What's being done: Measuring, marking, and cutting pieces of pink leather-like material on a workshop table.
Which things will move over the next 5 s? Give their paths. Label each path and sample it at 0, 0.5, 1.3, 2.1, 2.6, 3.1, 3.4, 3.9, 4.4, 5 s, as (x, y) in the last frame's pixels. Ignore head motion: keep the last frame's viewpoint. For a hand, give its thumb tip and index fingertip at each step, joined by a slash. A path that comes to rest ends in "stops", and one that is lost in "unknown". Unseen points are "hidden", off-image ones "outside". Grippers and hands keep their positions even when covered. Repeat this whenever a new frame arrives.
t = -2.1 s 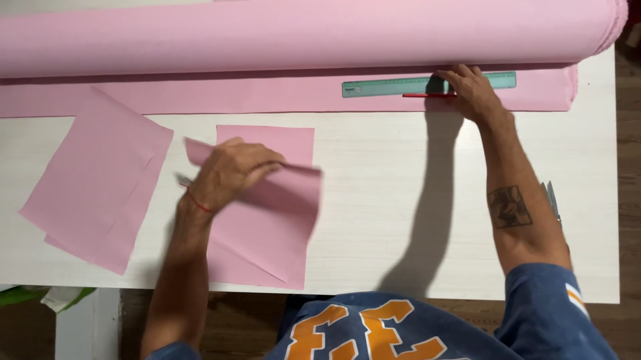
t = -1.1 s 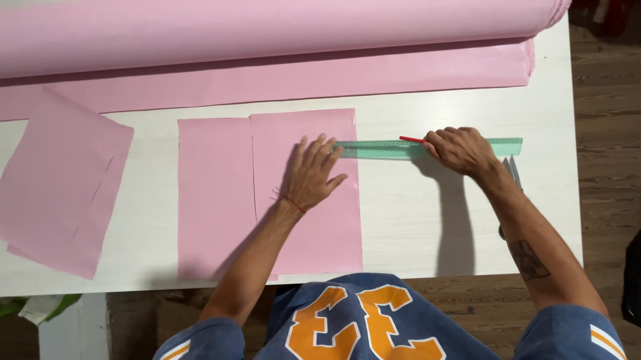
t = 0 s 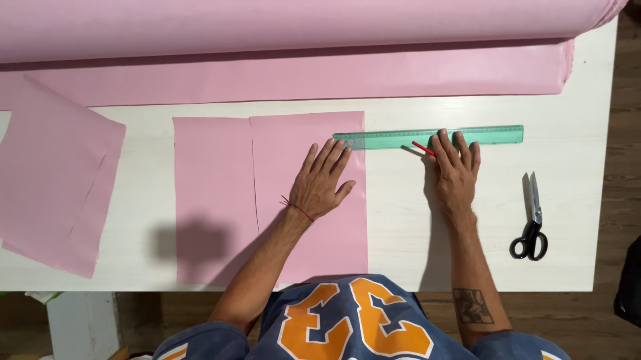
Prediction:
green transparent ruler: (429, 137) (429, 135) (430, 135) (430, 135) (430, 135) (430, 135) (430, 135) (418, 198) (425, 221) (427, 219)
red pencil: (431, 152) (430, 150) (433, 98) (373, 124) (375, 124) (375, 123) (406, 136) (394, 248) (396, 272) (397, 274)
pink rectangular leather piece: (311, 196) (311, 196) (311, 196) (311, 196) (311, 196) (311, 196) (311, 196) (308, 171) stops
left hand: (356, 181)/(348, 148) (355, 180)/(348, 147) (355, 180)/(349, 147) (355, 177)/(349, 144) (355, 177)/(348, 144) (355, 176)/(347, 143) (355, 175)/(347, 143) (329, 132)/(329, 113) (350, 244)/(350, 225) (341, 234)/(341, 228)
right hand: (426, 154)/(432, 136) (424, 154)/(433, 133) (407, 91)/(408, 87) (342, 134)/(348, 129) (341, 132)/(350, 128) (342, 133)/(349, 128) (389, 109)/(372, 105) (388, 218)/(375, 205) (395, 239)/(381, 228) (395, 239)/(384, 226)

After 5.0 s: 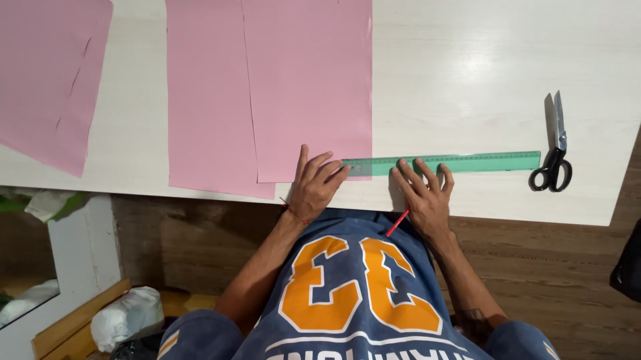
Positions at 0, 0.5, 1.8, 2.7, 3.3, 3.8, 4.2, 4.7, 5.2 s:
green transparent ruler: (440, 164) (439, 167) (435, 169) (435, 169) (434, 175) (271, 147) (332, 119) (336, 120) (344, 112)
red pencil: (401, 220) (401, 221) (382, 157) (381, 156) (426, 179) (392, 237) (363, 228) (360, 226) (375, 229)
left hand: (345, 175)/(346, 169) (342, 175)/(345, 168) (344, 170)/(344, 169) (343, 170)/(343, 169) (348, 184)/(352, 168) (223, 64)/(206, 60) (351, 22)/(342, 11) (332, 148)/(344, 75) (343, 136)/(347, 71)
right hand: (403, 184)/(392, 169) (403, 185)/(391, 172) (350, 164)/(360, 158) (350, 162)/(359, 157) (416, 169)/(412, 168) (390, 190)/(372, 179) (363, 208)/(348, 189) (360, 205)/(344, 185) (369, 211)/(361, 192)

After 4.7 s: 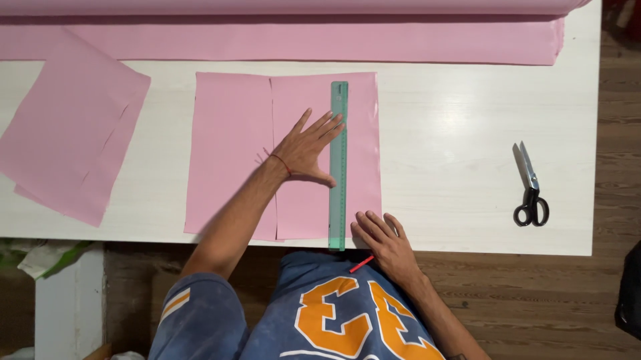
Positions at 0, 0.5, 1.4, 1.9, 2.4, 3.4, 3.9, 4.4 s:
green transparent ruler: (339, 165) (345, 158) (348, 149) stops
red pencil: (366, 262) (380, 264) (382, 262) (381, 261) (381, 260) (378, 102) (374, 94) (376, 122)
left hand: (335, 189)/(343, 128) (345, 179)/(345, 124) (346, 184)/(348, 118) (346, 183)/(348, 116) stops
right hand: (364, 242)/(348, 223) (373, 247)/(364, 230) (374, 248)/(367, 229) (374, 246)/(367, 227) (373, 246)/(365, 226) (362, 95)/(365, 92) (360, 85)/(364, 86) (360, 113)/(366, 113)

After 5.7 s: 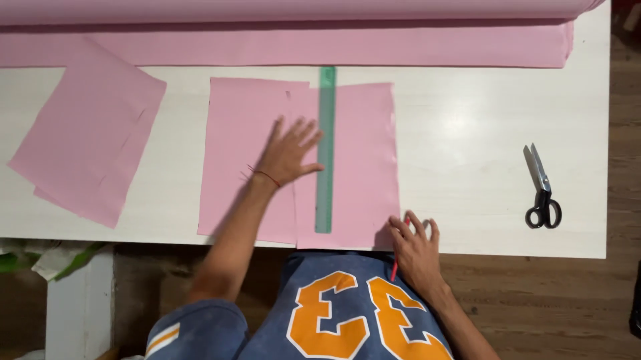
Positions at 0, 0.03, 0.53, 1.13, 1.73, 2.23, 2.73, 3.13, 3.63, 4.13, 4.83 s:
green transparent ruler: (325, 150) (332, 147) (406, 131) (430, 124) (410, 111) (370, 110) (362, 104) stops
red pencil: (399, 252) (401, 250) (468, 241) (444, 136) (451, 140) (390, 133) (380, 123) (381, 122) (381, 122) (380, 81) (313, 91)
pink rectangular leather piece: (346, 167) (352, 165) (421, 145) (463, 145) stops
pink rectangular leather piece: (253, 160) (253, 160) (253, 160) (249, 143) (260, 145) (262, 154) stops
left hand: (325, 168)/(322, 130) (329, 167)/(328, 133) (389, 138)/(389, 114) (267, 187)/(251, 153) (290, 150)/(283, 120) (307, 143)/(296, 107) (307, 139)/(294, 105) (307, 140)/(296, 106) (307, 140)/(295, 106) (306, 143)/(295, 108) (301, 138)/(289, 104)
right hand: (395, 240)/(390, 226) (400, 239)/(393, 228) (456, 213)/(458, 194) (422, 155)/(442, 144) (456, 137)/(458, 128) (398, 126)/(386, 106) (381, 112)/(376, 98) (381, 111)/(376, 97) (381, 111)/(376, 97) (369, 69)/(362, 87) (290, 98)/(298, 95)

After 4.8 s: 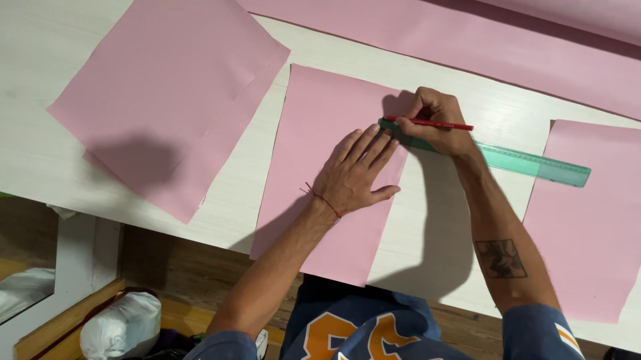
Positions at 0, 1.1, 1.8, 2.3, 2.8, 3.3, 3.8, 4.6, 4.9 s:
green transparent ruler: (483, 154) (483, 154) (479, 243) (481, 280) (483, 283) (482, 289) stops
red pencil: (430, 123) (433, 117) (443, 290) (439, 319) (440, 317) (423, 246) (425, 249) (428, 249) (486, 249)
pink rectangular leather piece: (333, 174) (333, 174) (356, 188) (370, 202) stops
left hand: (400, 186)/(396, 140) (403, 187)/(399, 140) (411, 162)/(404, 135) (406, 240)/(409, 220) (375, 276)/(380, 266) (376, 275)/(381, 264) (378, 275)/(384, 264) (378, 275)/(384, 266) (375, 272)/(377, 263)
right hand: (394, 123)/(405, 122) (399, 120)/(411, 115) (455, 261)/(438, 241) (445, 288)/(435, 271) (450, 285)/(437, 267) (393, 248)/(400, 239) (394, 246)/(404, 244) (393, 247)/(402, 243) (459, 225)/(448, 223)

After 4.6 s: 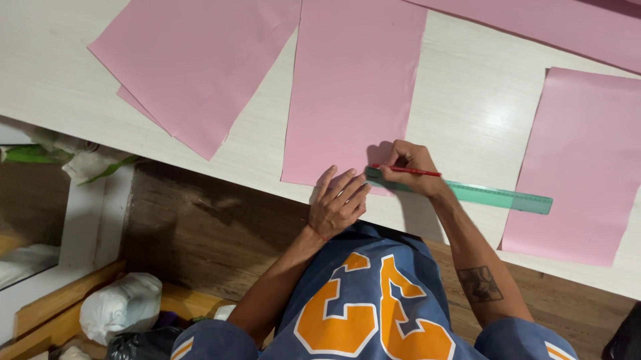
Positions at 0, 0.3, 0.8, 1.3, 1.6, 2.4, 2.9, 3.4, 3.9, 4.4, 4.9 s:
green transparent ruler: (458, 191) (458, 191) (440, 205) (389, 140) (396, 127) (406, 128) stops
red pencil: (409, 170) (462, 167) (455, 207) (401, 196) (428, 206) (428, 214) (468, 209) (471, 209) (514, 182) (500, 109) (450, 90)
left hand: (362, 195)/(368, 186) (360, 193)/(361, 183) (356, 201)/(352, 189) (389, 36)/(384, 31) (398, 145)/(392, 86) (400, 161)/(412, 98) stops
right hand: (377, 169)/(385, 167) (438, 146)/(428, 144) (450, 211)/(449, 201) (392, 202)/(389, 178) (418, 207)/(423, 178) (412, 217)/(420, 184) (448, 208)/(461, 184) (449, 208)/(464, 184) (534, 170)/(486, 153) (487, 93)/(490, 95) (438, 76)/(446, 78)

